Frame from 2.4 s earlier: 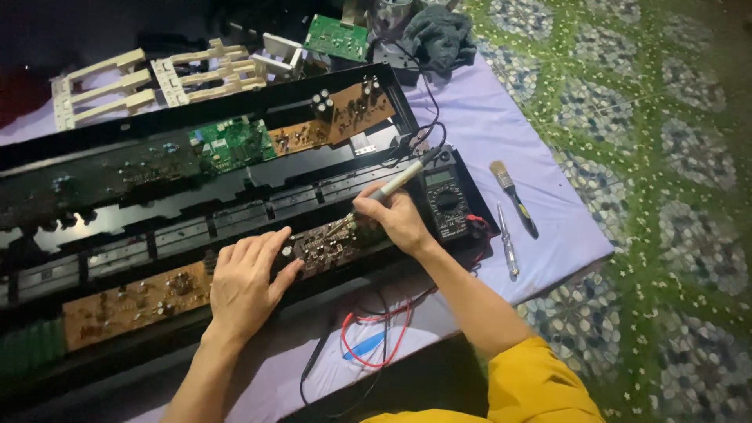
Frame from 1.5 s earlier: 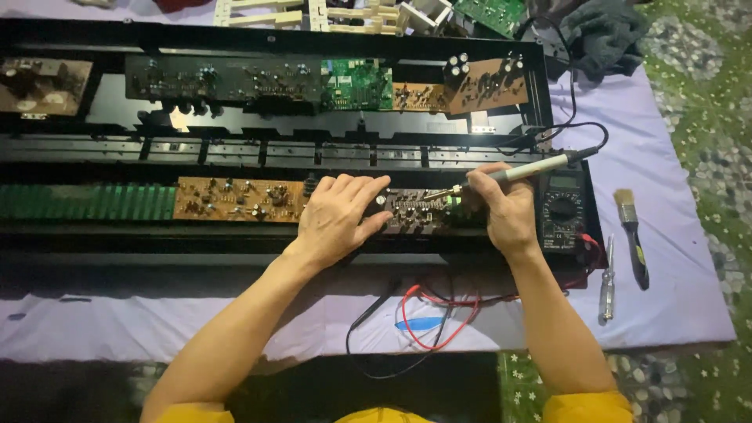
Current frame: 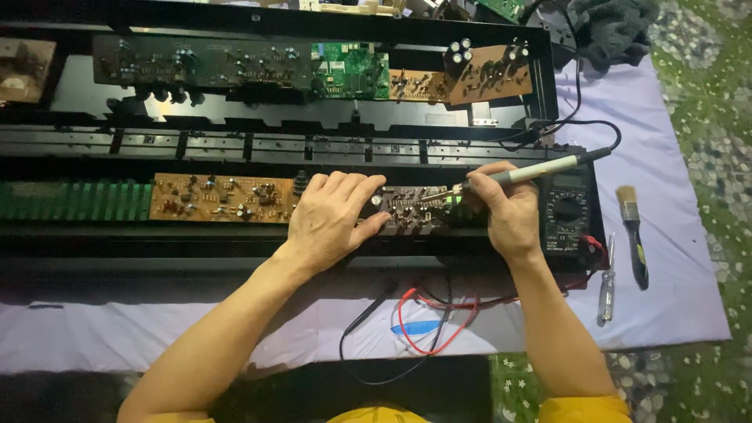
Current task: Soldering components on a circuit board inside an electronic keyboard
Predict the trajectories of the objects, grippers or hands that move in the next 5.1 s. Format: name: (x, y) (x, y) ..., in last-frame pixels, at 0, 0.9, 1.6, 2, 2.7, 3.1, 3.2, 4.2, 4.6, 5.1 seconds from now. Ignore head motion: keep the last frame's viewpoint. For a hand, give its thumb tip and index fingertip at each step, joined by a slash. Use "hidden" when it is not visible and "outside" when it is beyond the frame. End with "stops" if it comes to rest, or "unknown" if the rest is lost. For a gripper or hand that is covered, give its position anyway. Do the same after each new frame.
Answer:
white and grey soldering iron: (515, 175) (522, 175) (521, 175) (524, 175) (524, 175) (525, 175) (531, 175) stops
right hand: (473, 175)/(472, 177) (479, 173)/(479, 175) (476, 173)/(477, 178) (481, 171)/(480, 176) (483, 171)/(481, 176) (480, 169)/(479, 176) (488, 168)/(486, 174) (491, 168)/(490, 174) stops

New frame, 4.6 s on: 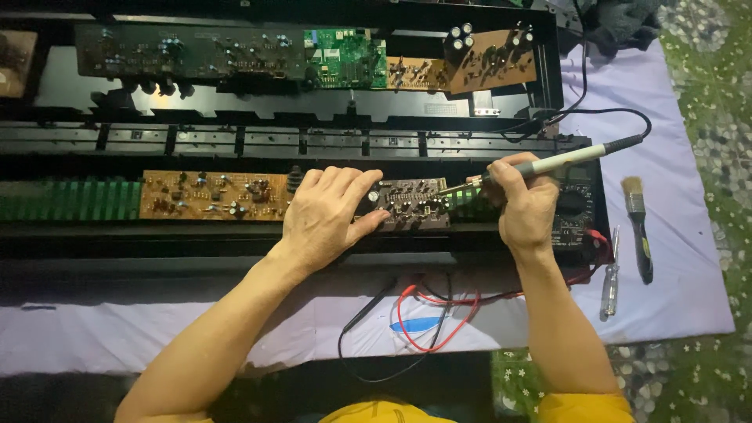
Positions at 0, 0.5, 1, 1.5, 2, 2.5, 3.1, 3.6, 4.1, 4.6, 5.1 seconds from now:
white and grey soldering iron: (537, 167) (539, 164) (544, 165) (544, 165) (521, 170) (514, 172) (516, 171) (507, 174) (532, 167) (536, 167) (529, 167)
right hand: (494, 159)/(493, 168) (495, 158)/(494, 167) (499, 158)/(498, 168) (501, 157)/(501, 168) (474, 171)/(473, 170) (466, 174)/(467, 172) (471, 173)/(470, 171) (457, 180)/(457, 173) (489, 165)/(487, 171) (497, 163)/(493, 172) (490, 165)/(486, 172)

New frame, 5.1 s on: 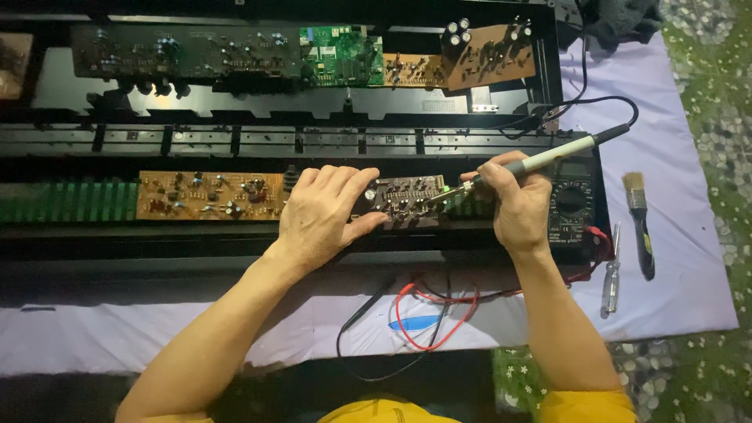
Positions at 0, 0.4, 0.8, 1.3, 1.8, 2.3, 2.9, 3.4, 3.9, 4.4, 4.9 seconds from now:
white and grey soldering iron: (528, 163) (529, 166) (532, 165) (533, 164) (544, 163) (545, 164) (540, 162) (524, 161) (523, 165) (527, 164) (531, 163)
right hand: (487, 162)/(484, 170) (487, 163)/(484, 169) (491, 162)/(488, 168) (490, 161)/(487, 170) (502, 158)/(500, 168) (503, 159)/(502, 169) (498, 160)/(495, 168) (479, 166)/(482, 168) (475, 165)/(475, 166) (482, 159)/(483, 162) (490, 159)/(489, 165)

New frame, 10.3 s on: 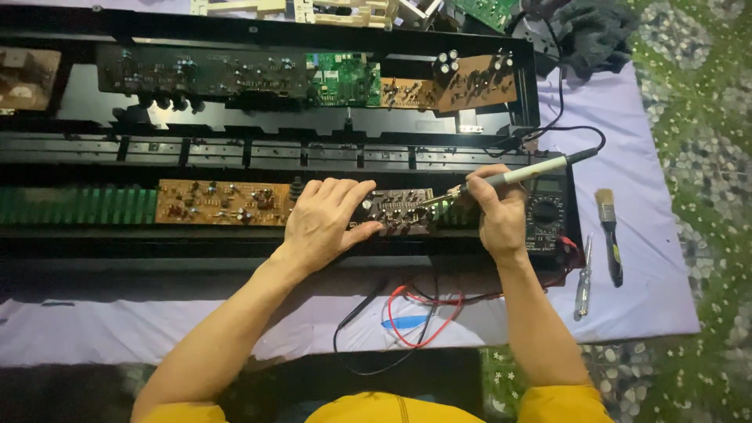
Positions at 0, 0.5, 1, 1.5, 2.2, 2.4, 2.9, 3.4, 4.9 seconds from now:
right hand: (473, 177)/(473, 178) (452, 188)/(453, 182) (453, 187)/(454, 182) (465, 182)/(464, 181) (465, 177)/(466, 180) (471, 178)/(472, 181) (470, 177)/(472, 179) (469, 178)/(471, 181) (481, 176)/(483, 184)

